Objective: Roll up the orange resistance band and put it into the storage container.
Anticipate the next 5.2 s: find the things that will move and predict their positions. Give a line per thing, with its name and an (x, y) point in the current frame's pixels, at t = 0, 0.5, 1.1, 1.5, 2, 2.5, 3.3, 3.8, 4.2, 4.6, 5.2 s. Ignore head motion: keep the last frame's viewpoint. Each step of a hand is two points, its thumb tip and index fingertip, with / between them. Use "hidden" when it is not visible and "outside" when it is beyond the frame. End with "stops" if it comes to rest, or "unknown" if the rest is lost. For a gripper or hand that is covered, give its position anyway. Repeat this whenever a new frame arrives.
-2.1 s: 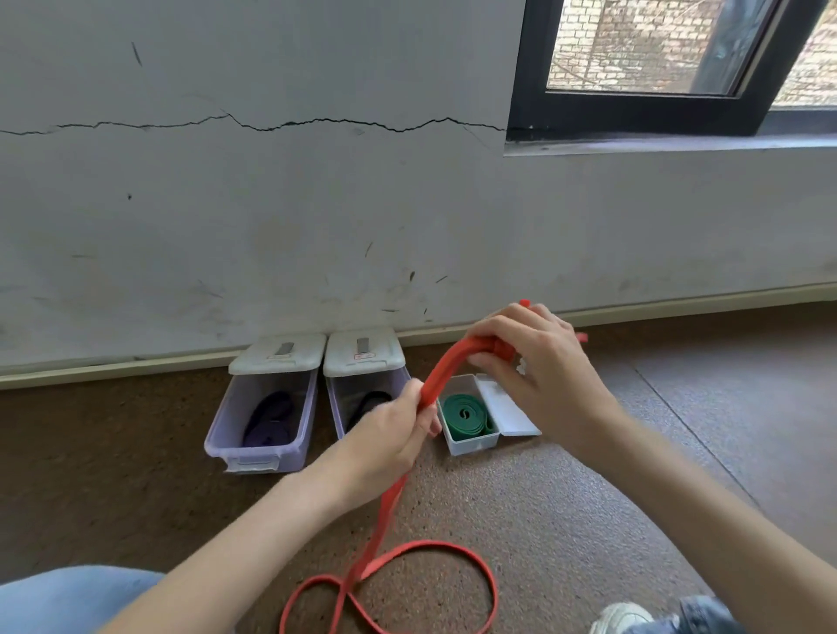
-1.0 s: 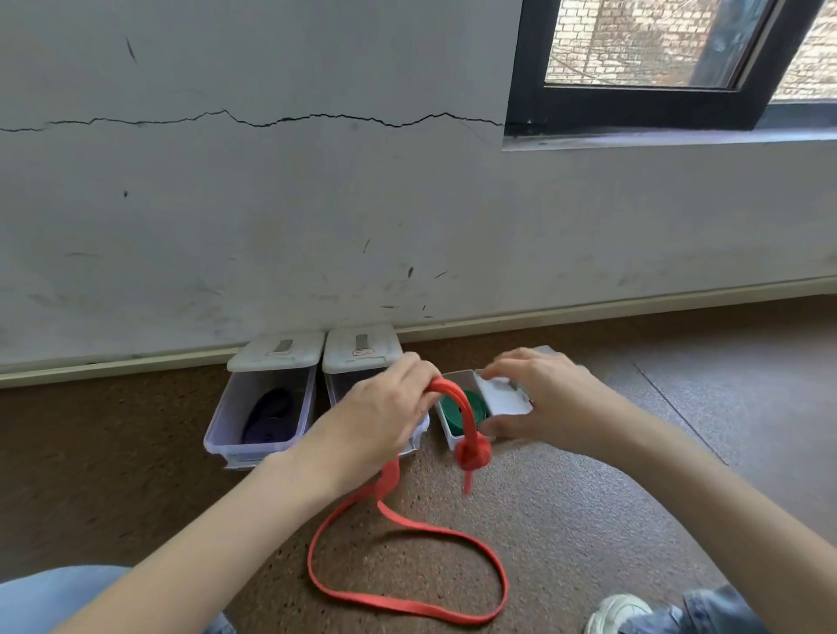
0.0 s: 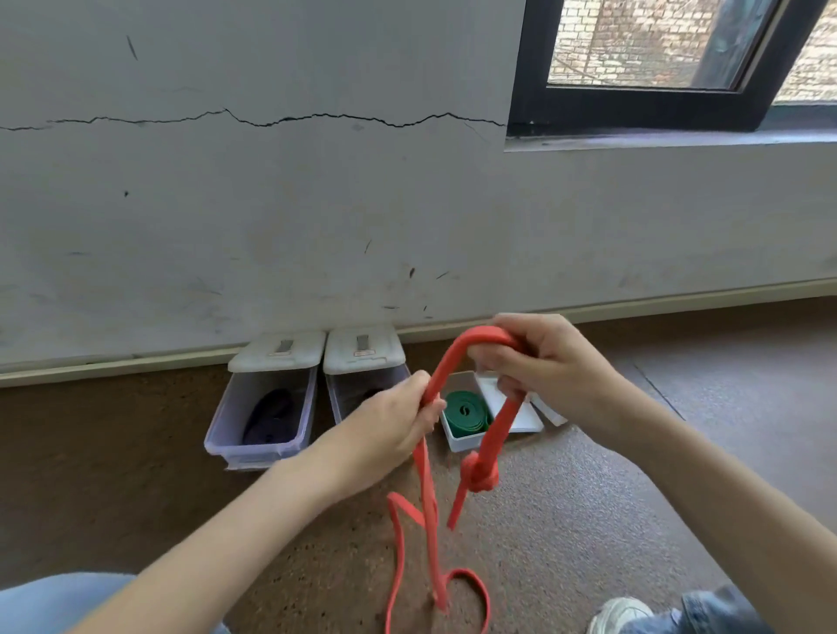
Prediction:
orange resistance band: (422, 457) (419, 443) (427, 454) (463, 356) (422, 466) (470, 402) (426, 505) (517, 482) (536, 484) (461, 471) (479, 501)
left hand: (448, 394)/(436, 410) (465, 367)/(452, 386) (467, 400)/(454, 409) (450, 355)/(442, 380) (464, 388)/(447, 410) (465, 413)/(451, 427) (471, 427)/(458, 439) (381, 369)/(373, 358) (386, 374)/(393, 382) (453, 431)/(451, 423) (442, 418)/(450, 414)
right hand: (470, 345)/(473, 364) (459, 383)/(467, 391) (462, 390)/(464, 403) (467, 419)/(469, 419) (472, 429)/(477, 427) (470, 432)/(466, 430) (464, 424)/(457, 401) (513, 365)/(521, 369) (507, 356)/(512, 356) (478, 365)/(480, 360) (466, 460)/(470, 413)

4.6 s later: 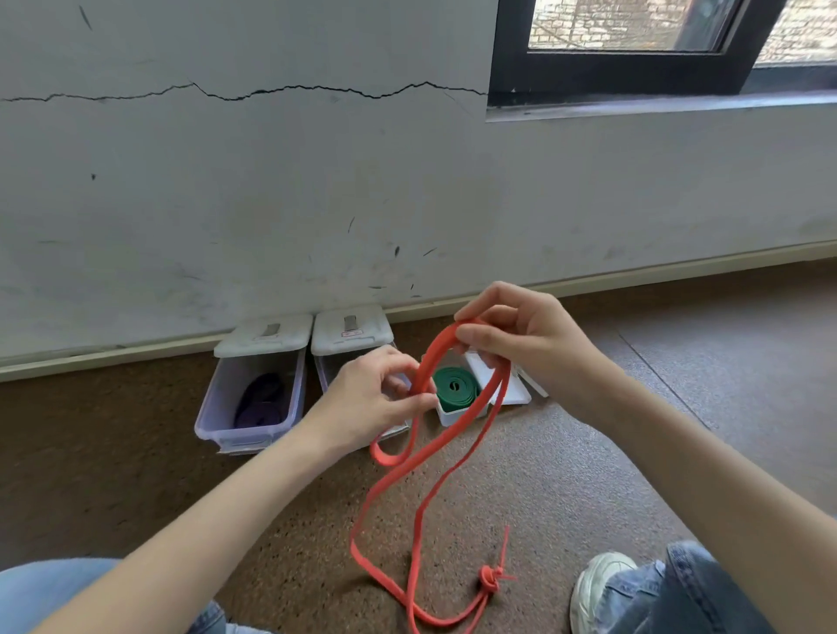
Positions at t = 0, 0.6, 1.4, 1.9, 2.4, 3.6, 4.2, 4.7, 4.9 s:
orange resistance band: (445, 438) (464, 466) (523, 448) (513, 465) (445, 420) (445, 400) (434, 371) (422, 346) (427, 366)
left hand: (437, 400)/(434, 393) (424, 388)/(433, 384) (413, 376)/(427, 385) (413, 368)/(421, 380) (428, 446)/(441, 433) (406, 338)/(409, 334) (432, 387)/(428, 367) (411, 342)/(416, 340) (434, 384)/(429, 367)
right hand: (457, 333)/(459, 328) (450, 427)/(453, 382) (429, 380)/(414, 361) (407, 426)/(419, 365) (425, 439)/(413, 424) (433, 361)/(449, 338) (433, 374)/(418, 357) (427, 368)/(449, 351) (440, 364)/(435, 344)

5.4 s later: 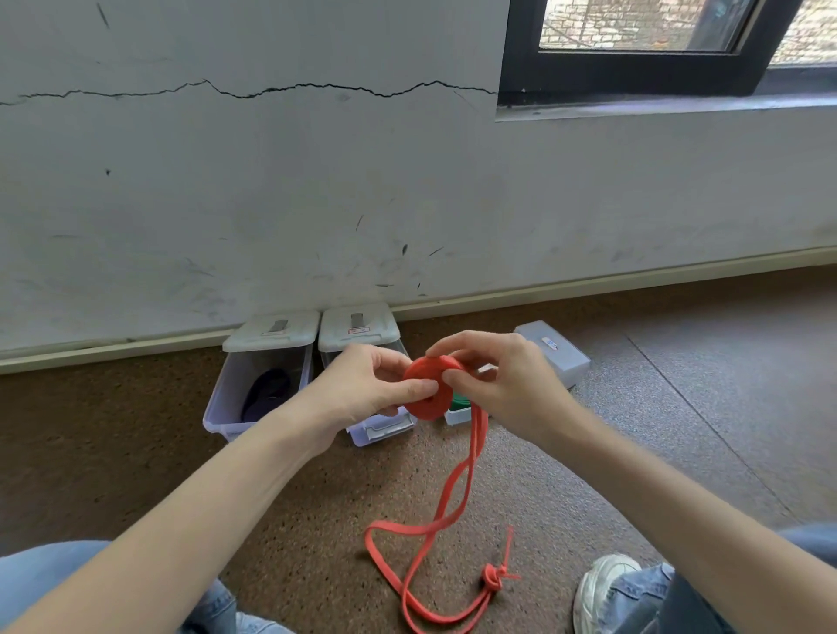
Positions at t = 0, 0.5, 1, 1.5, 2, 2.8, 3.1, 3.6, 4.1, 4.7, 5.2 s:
orange resistance band: (434, 390) (418, 336) (447, 388) (419, 333) (411, 341) (440, 394) (438, 436) (402, 343) (415, 338) (424, 377) (417, 396)
left hand: (439, 384)/(435, 382) (414, 329)/(418, 330) (440, 385)/(444, 374) (406, 326)/(414, 323) (405, 329)/(412, 319) (438, 390)/(447, 373) (446, 442)/(453, 424) (391, 334)/(404, 324) (405, 332)/(414, 327) (431, 382)/(431, 362) (430, 376)/(429, 370)
right hand: (445, 371)/(426, 358) (423, 369)/(443, 360) (444, 363)/(423, 354) (439, 350)/(454, 330) (452, 349)/(463, 323) (441, 351)/(433, 340) (456, 335)/(450, 326) (467, 329)/(465, 313) (436, 355)/(445, 331) (439, 390)/(434, 374) (436, 392)/(432, 375)

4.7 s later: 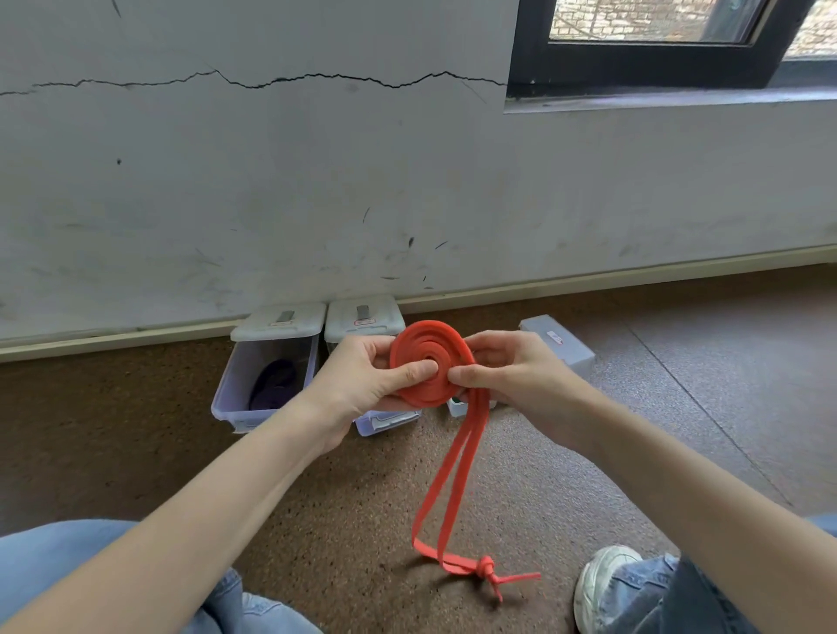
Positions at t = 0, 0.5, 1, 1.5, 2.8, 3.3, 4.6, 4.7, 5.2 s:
orange resistance band: (430, 363) (423, 382) (428, 384) (405, 345) (434, 383) (414, 329) (414, 354) (420, 393) (405, 360)
left hand: (437, 368)/(437, 350) (437, 362)/(435, 357) (441, 357)/(445, 361) (401, 310)/(405, 323) (437, 357)/(448, 368) (404, 304)/(419, 314) (431, 314)/(431, 320) (447, 349)/(447, 353) (413, 305)/(420, 317)
right hand: (445, 377)/(440, 361) (442, 378)/(438, 362) (468, 331)/(473, 337) (429, 364)/(447, 352) (451, 366)/(443, 340) (442, 352)/(452, 334) (444, 357)/(452, 332) (444, 370)/(441, 348) (443, 359)/(450, 343)

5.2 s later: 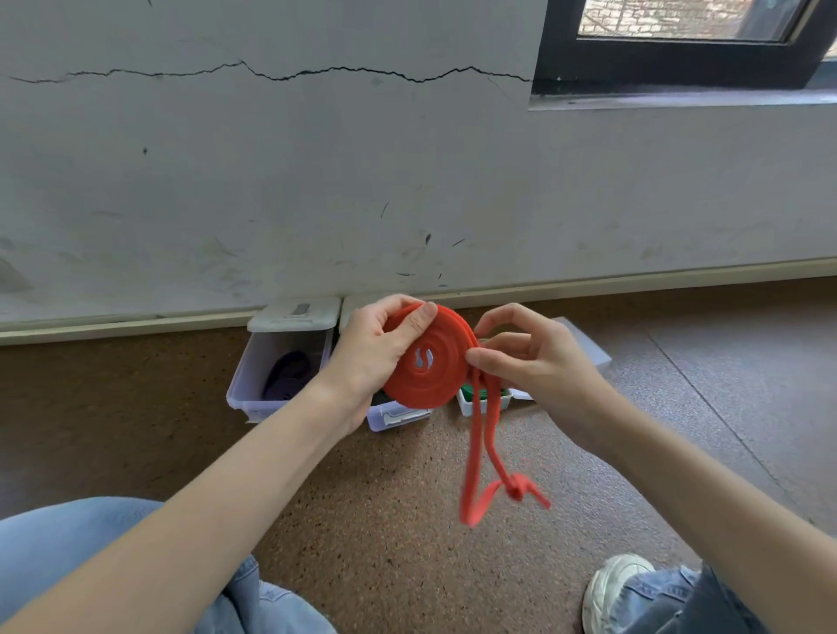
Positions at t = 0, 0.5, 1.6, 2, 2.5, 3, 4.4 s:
orange resistance band: (426, 357) (392, 321) (433, 379) (413, 346) (426, 355) (411, 351) (427, 364)
left hand: (436, 302)/(442, 313) (399, 270)/(399, 268) (463, 328)/(461, 336) (427, 289)/(426, 299) (442, 297)/(443, 305) (433, 298)/(432, 308) (456, 310)/(449, 314)
right hand: (465, 357)/(473, 341) (444, 384)/(455, 363) (461, 357)/(476, 344) (455, 350)/(469, 345) (466, 341)/(464, 316) (460, 353)/(460, 330) (465, 351)/(477, 338)

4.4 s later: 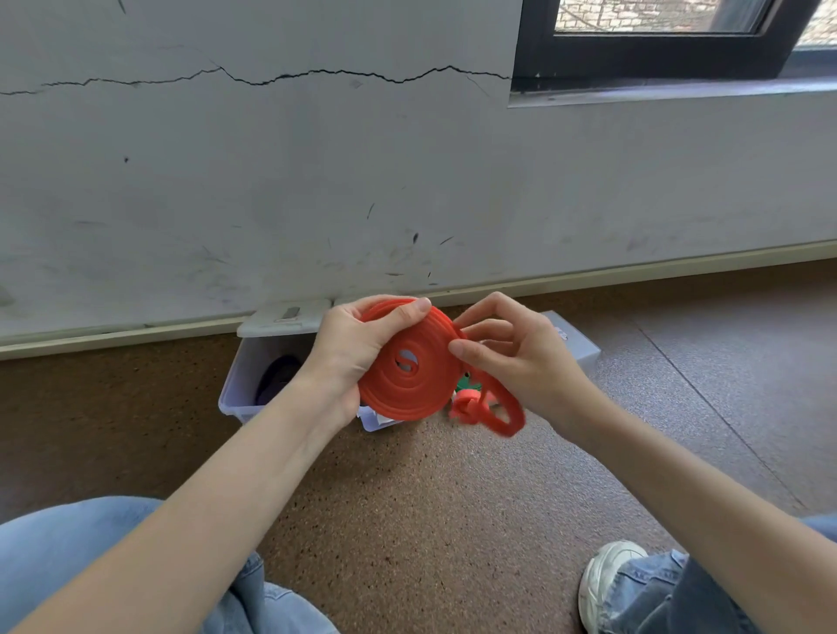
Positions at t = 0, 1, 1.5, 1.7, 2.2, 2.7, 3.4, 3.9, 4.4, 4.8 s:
orange resistance band: (409, 361) (407, 362) (422, 383) (406, 378) (410, 358) (425, 371) (480, 396) (428, 374) (420, 368) (443, 357)
left hand: (435, 306)/(429, 311) (425, 295)/(426, 295) (451, 337)/(447, 335) (439, 330)/(437, 325) (432, 302)/(427, 306) (436, 314)/(434, 318) (508, 356)/(506, 361) (471, 356)/(468, 356) (461, 352)/(455, 352) (467, 329)/(468, 332)
right hand: (447, 347)/(457, 334) (461, 359)/(467, 352) (450, 369)/(465, 352) (460, 343)/(450, 353) (463, 346)/(462, 337) (477, 342)/(476, 350) (511, 357)/(509, 366) (475, 377)/(478, 376) (510, 355)/(506, 358) (500, 353)/(489, 345)

